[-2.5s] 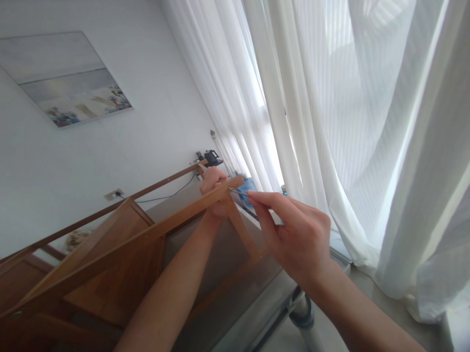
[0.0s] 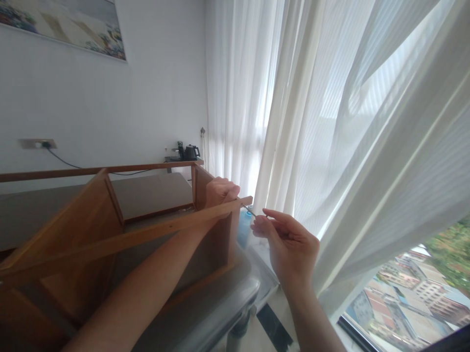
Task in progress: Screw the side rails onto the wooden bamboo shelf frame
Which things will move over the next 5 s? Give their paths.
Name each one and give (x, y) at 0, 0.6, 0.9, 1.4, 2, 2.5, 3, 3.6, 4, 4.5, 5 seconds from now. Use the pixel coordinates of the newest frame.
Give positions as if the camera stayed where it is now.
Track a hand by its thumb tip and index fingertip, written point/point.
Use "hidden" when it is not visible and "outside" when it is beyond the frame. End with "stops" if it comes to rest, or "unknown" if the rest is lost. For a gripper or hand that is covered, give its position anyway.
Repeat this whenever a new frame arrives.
right hand: (261, 219)/(264, 211) (261, 223)/(266, 212) (260, 223)/(261, 220) (257, 227)/(258, 219) (257, 232)/(255, 220) (255, 228)/(256, 220) (259, 221)/(258, 217) (260, 225)/(265, 212) (261, 224)/(262, 216) (259, 223)/(259, 220) (257, 226)/(257, 218)

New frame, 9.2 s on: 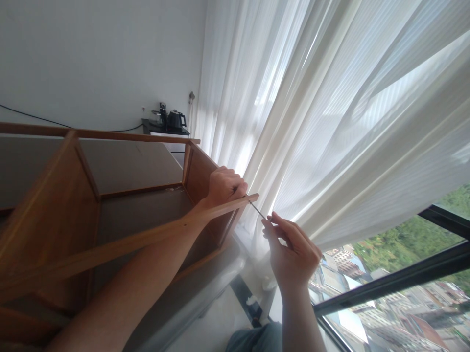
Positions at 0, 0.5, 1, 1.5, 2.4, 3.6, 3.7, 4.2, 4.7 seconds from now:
left hand: (243, 184)/(234, 194) (242, 183)/(235, 195) (239, 197)/(246, 189) (242, 206)/(246, 192) stops

